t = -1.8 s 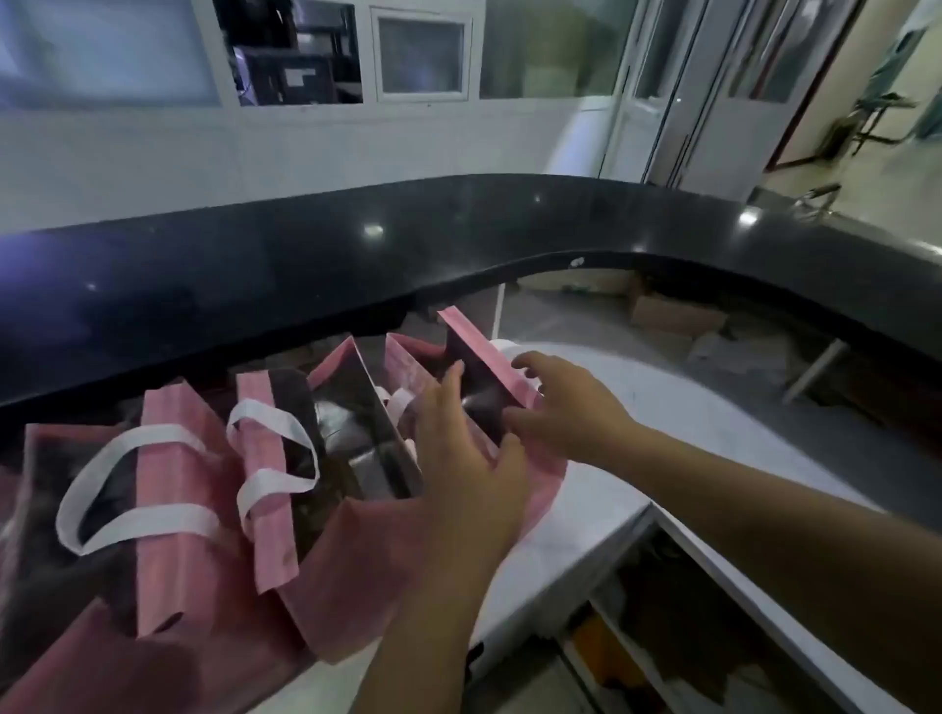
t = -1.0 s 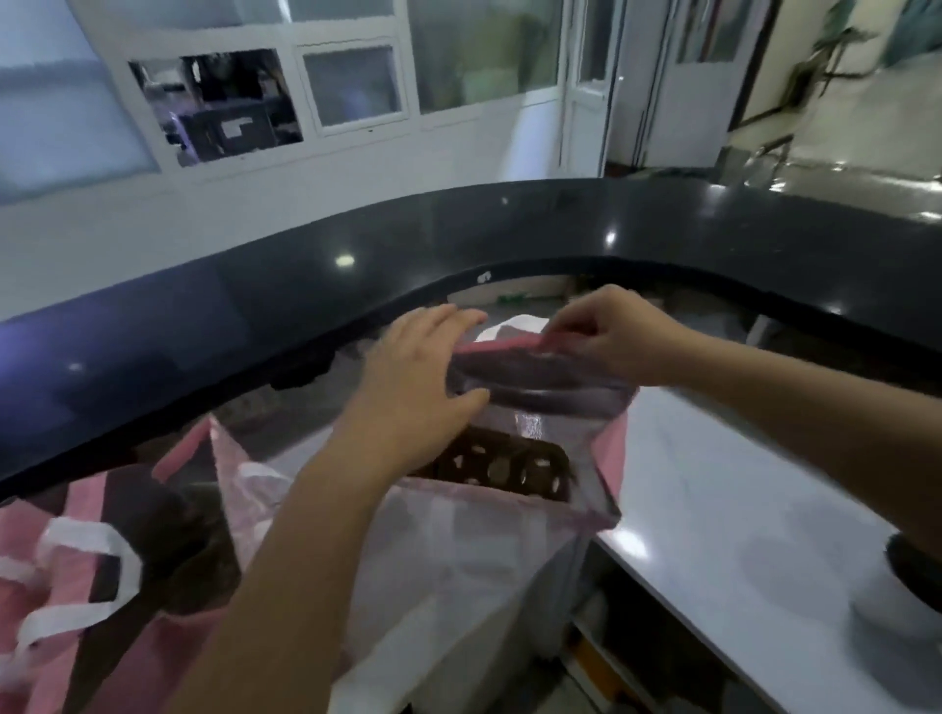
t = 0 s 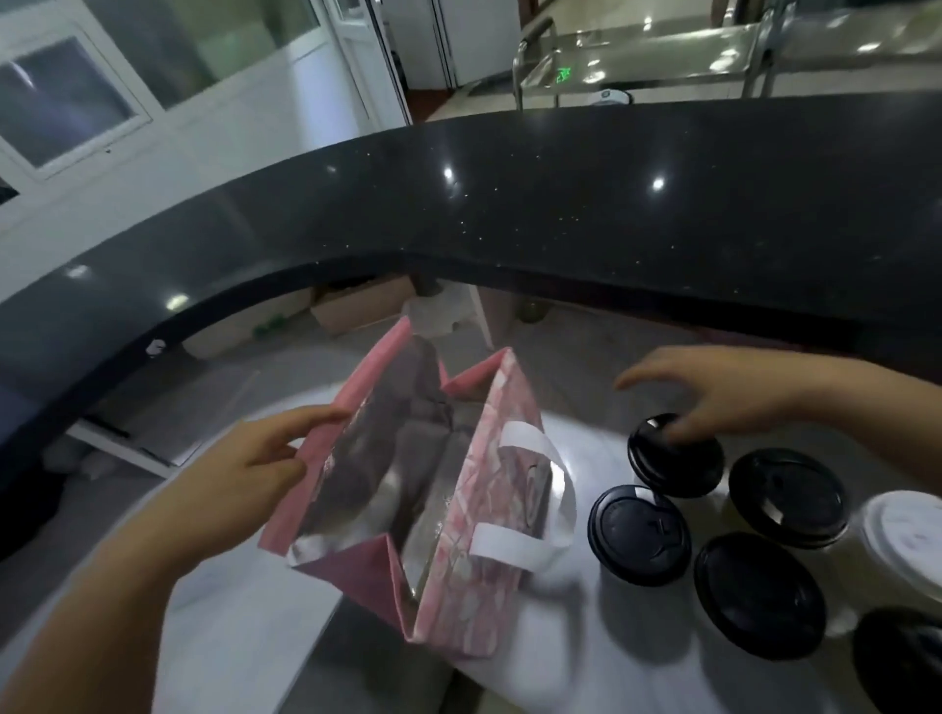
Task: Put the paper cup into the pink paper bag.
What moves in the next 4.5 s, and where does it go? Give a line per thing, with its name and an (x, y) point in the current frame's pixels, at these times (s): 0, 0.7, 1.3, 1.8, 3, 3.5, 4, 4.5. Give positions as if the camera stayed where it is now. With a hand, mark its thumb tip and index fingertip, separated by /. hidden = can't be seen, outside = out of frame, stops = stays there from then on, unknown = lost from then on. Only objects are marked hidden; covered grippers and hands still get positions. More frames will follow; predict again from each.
pink paper bag with white handles: (427, 493) (404, 451) (351, 443) (328, 430) (344, 426) (332, 435) (345, 453) (376, 458)
white paper cup with black lid: (674, 458) (662, 463) (339, 288) (363, 400) (419, 435) (409, 416) (418, 414) (418, 414)
left hand: (307, 457)/(361, 416) (322, 422)/(349, 352) (299, 425)/(302, 346) (281, 426)/(268, 359) (271, 428)/(280, 378) (274, 468)/(266, 375) (287, 449)/(286, 404) (321, 476)/(305, 417)
right hand: (660, 439)/(609, 387) (669, 494)/(623, 426) (323, 344)/(301, 229) (350, 424)/(329, 371) (414, 439)/(406, 409) (406, 426)/(399, 398) (354, 390)/(345, 354) (601, 572)/(612, 487)

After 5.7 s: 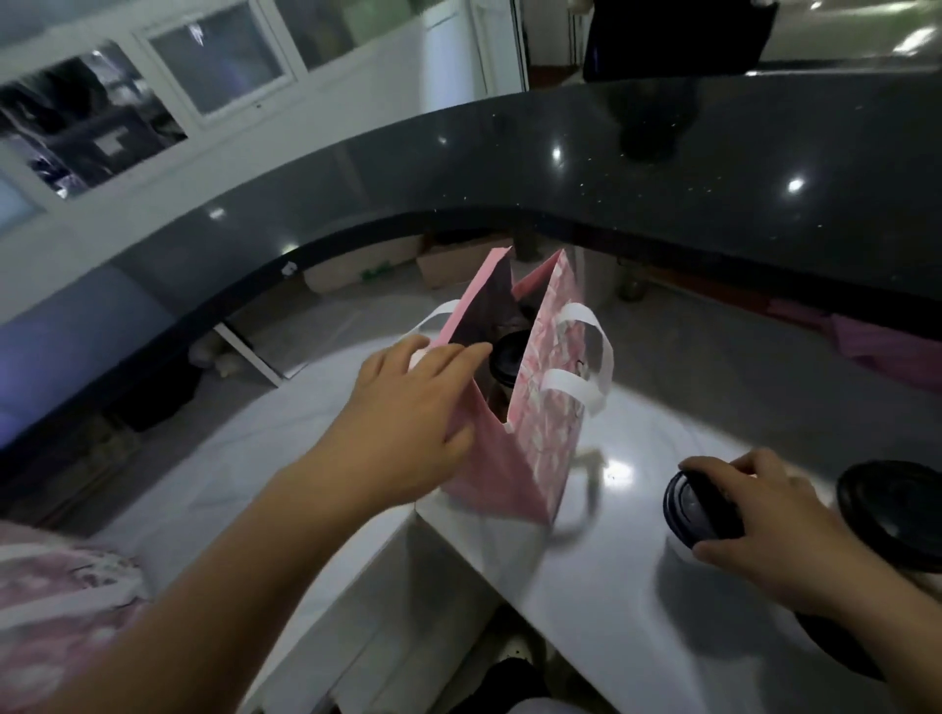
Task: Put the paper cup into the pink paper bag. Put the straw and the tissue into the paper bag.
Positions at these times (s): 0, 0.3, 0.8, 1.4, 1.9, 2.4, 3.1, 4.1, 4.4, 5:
pink paper bag with white handles: (515, 397) (521, 396) (494, 398) (480, 400) (514, 399) (548, 415) (587, 427) (520, 392) (520, 392) hidden
white paper cup with black lid: (701, 512) (699, 510) (681, 393) (448, 376) (466, 423) (480, 429) (494, 440) hidden hidden hidden
left hand: (475, 412)/(490, 329) (477, 440)/(487, 368) (467, 521)/(472, 436) (413, 513)/(433, 439) (368, 513)/(400, 446) (361, 521)/(396, 446) (362, 526)/(404, 435) outside outside unknown
right hand: (691, 545)/(673, 460) (694, 541)/(667, 458) (665, 439)/(671, 332) (438, 393)/(405, 339) (460, 423)/(425, 383) (473, 431)/(446, 392) (490, 461)/(470, 411) outside unknown

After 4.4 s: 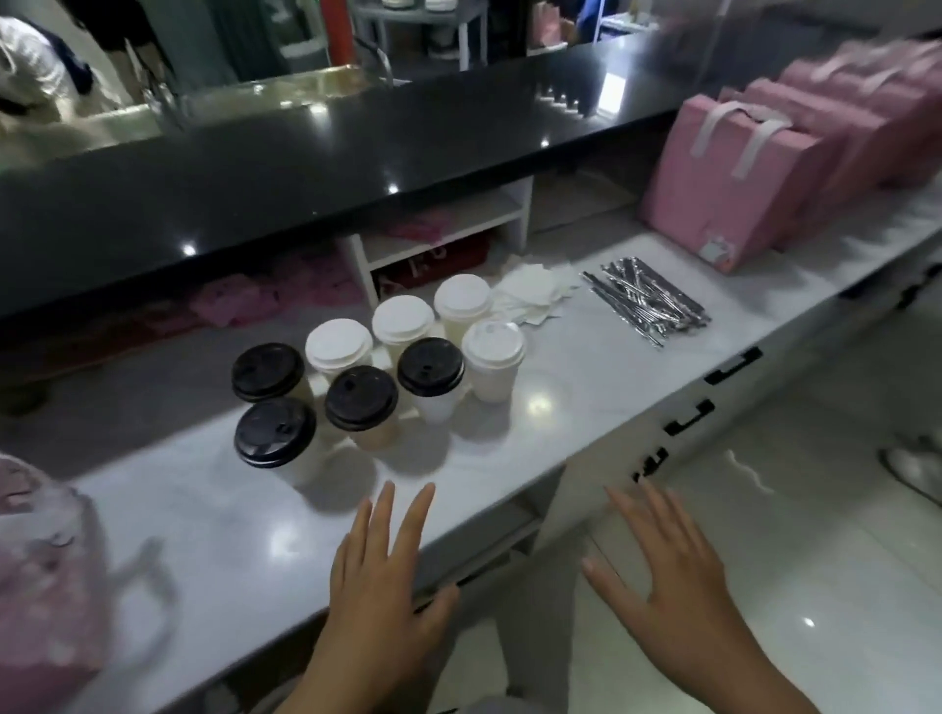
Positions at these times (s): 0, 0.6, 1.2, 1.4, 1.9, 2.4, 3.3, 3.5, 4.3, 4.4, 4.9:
pair of wrapped black straws: (623, 309) (623, 309) (621, 306) (609, 307) (583, 294) (580, 279) (704, 241) (721, 232) (702, 239) stops
white tissue: (533, 287) (533, 287) (533, 287) (533, 287) (533, 287) (533, 287) (533, 287) (533, 287) (559, 257) (606, 242) (698, 235)
left hand: (458, 574)/(420, 486) (623, 461)/(613, 391) (644, 301)/(619, 279) (616, 313)/(613, 276) (593, 313)/(585, 293) (612, 299)/(605, 289) (702, 265)/(691, 253) (600, 276)/(584, 269) (571, 256)/(574, 252) (606, 237)/(610, 226) (661, 233)/(657, 239)
right hand: (593, 558)/(600, 479) (729, 463)/(723, 424) (740, 347)/(736, 322) (719, 325)/(711, 309) (686, 278)/(672, 269) (692, 276)/(681, 270) (714, 216)/(703, 224) (741, 196)/(714, 224) (714, 220)/(701, 224) (717, 210)/(705, 216) (712, 204)/(692, 207)

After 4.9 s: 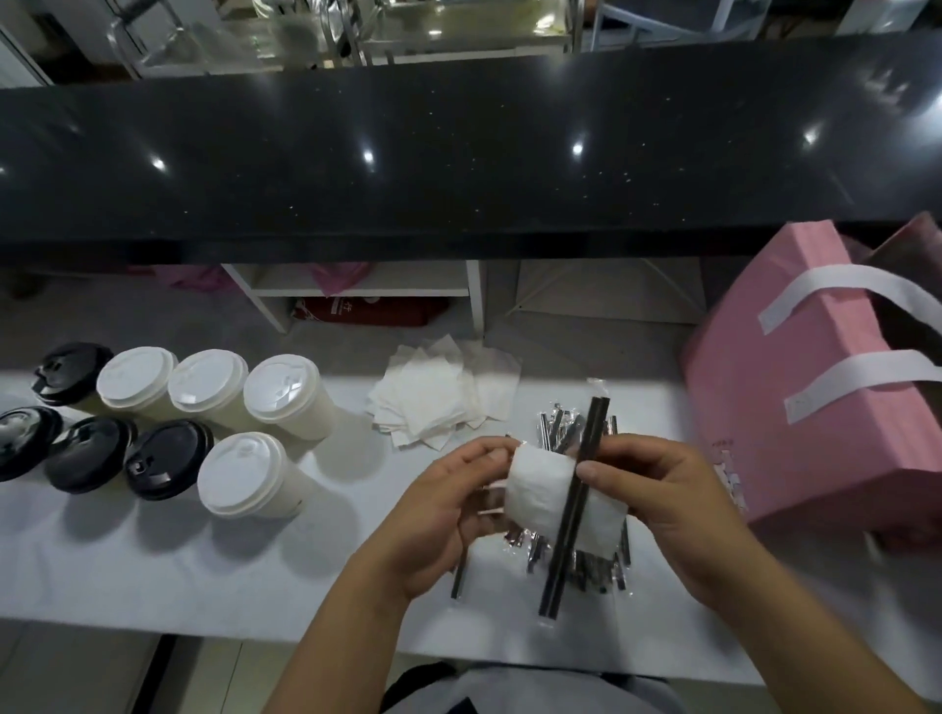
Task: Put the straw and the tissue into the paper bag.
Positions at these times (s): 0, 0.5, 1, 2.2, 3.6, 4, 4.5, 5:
pair of wrapped black straws: (574, 504) (627, 544) (618, 531) (608, 538) (616, 591) outside outside outside
white tissue: (562, 501) (604, 523) (590, 508) (625, 548) (632, 604) outside outside outside
white tissue: (428, 392) (428, 392) (422, 388) (599, 498) (633, 601) outside outside outside
left hand: (510, 460)/(520, 457) (428, 423)/(422, 409) (435, 413)/(439, 416) (585, 531)/(588, 523) (604, 646)/(586, 603) outside outside outside
right hand: (585, 476)/(571, 452) (631, 531)/(629, 504) (618, 534)/(616, 512) (629, 497)/(634, 474) (624, 595)/(597, 579) outside outside outside

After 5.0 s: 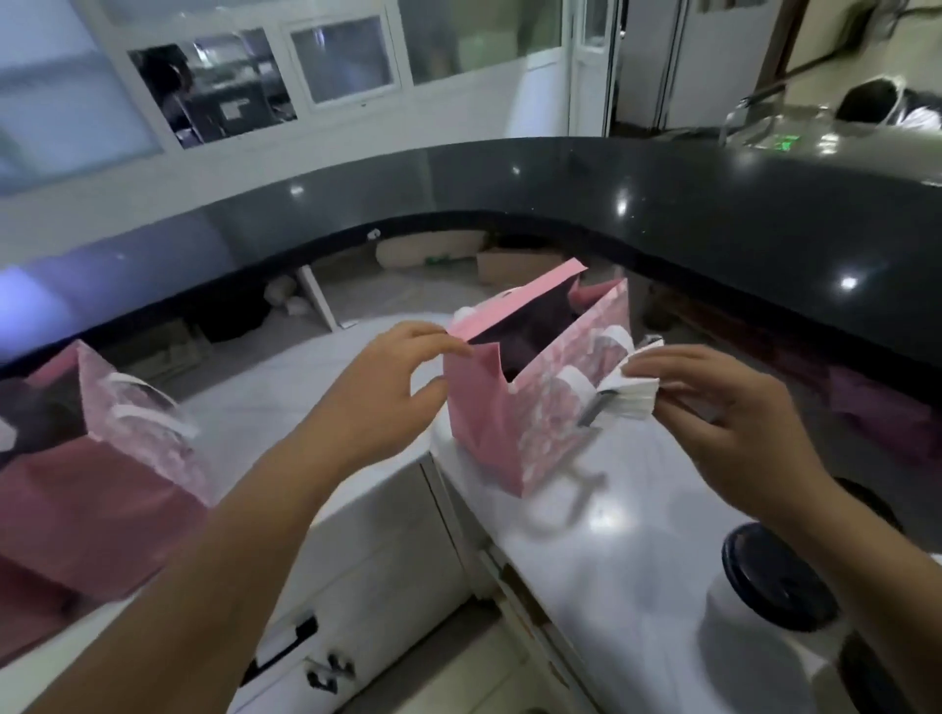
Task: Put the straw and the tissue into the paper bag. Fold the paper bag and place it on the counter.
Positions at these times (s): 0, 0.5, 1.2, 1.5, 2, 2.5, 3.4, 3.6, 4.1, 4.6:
pink paper bag with white handles: (533, 380) (523, 384) (511, 343) (490, 328) (471, 306) (507, 351) (552, 441) (555, 430) (572, 441) (602, 441)
pair of wrapped black straws: (611, 392) (529, 324) (485, 308) (478, 311) (471, 284) hidden hidden hidden hidden hidden
white tissue: (627, 390) (542, 308) (493, 297) (472, 314) (461, 293) hidden hidden hidden hidden hidden
white tissue: (627, 387) (542, 306) (494, 297) (473, 313) (461, 293) hidden hidden hidden hidden hidden
left hand: (446, 373)/(480, 349) (508, 322)/(540, 303) (474, 294)/(498, 251) (461, 284)/(491, 241) (456, 269)/(466, 248) (419, 439)/(436, 401) (477, 430)/(504, 380) (475, 396)/(512, 360) (524, 368)/(535, 369) (532, 368)/(547, 363)
right hand: (640, 399)/(622, 370) (565, 316)/(548, 312) (531, 313)/(530, 326) (499, 333)/(484, 327) (624, 249)/(617, 266) (634, 314)/(591, 327) (624, 496)/(649, 455) (624, 475)/(644, 421) (689, 445)/(683, 420) (736, 435)/(727, 414)

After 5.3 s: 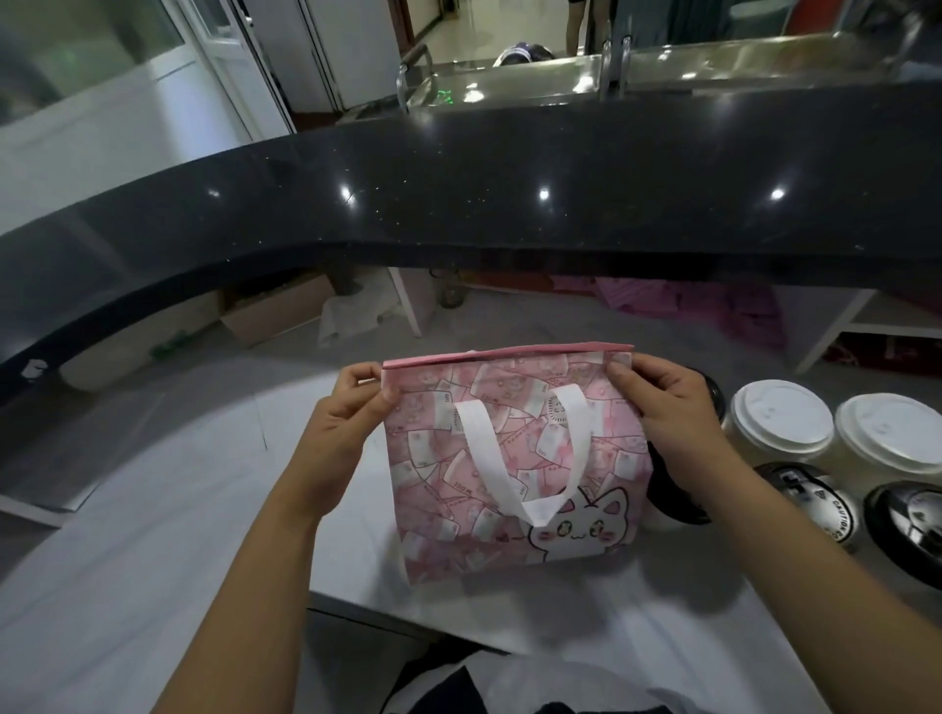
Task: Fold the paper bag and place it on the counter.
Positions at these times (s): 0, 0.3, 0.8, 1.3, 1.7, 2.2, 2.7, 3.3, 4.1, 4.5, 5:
pink paper bag with white handles: (515, 461) (512, 457) (490, 477) (487, 498) (472, 520) (477, 549) (455, 558) (444, 518) (380, 484) (351, 497) (366, 543)
left hand: (404, 379)/(425, 381) (397, 386)/(405, 372) (366, 403)/(377, 380) (364, 432)/(380, 427) (363, 482)/(376, 457) (408, 482)/(418, 465) (308, 487)/(323, 469) (304, 459)/(308, 440) (320, 583)/(313, 565) (303, 576)/(299, 588) (276, 604)/(279, 603)
right hand: (609, 368)/(595, 363) (600, 359)/(600, 348) (581, 387)/(570, 359) (601, 430)/(573, 406) (564, 452)/(545, 422) (527, 477)/(541, 482) (566, 485)/(581, 488) (553, 441)/(547, 398) (415, 556)/(441, 554) (454, 546)/(453, 571) (505, 626)/(511, 608)

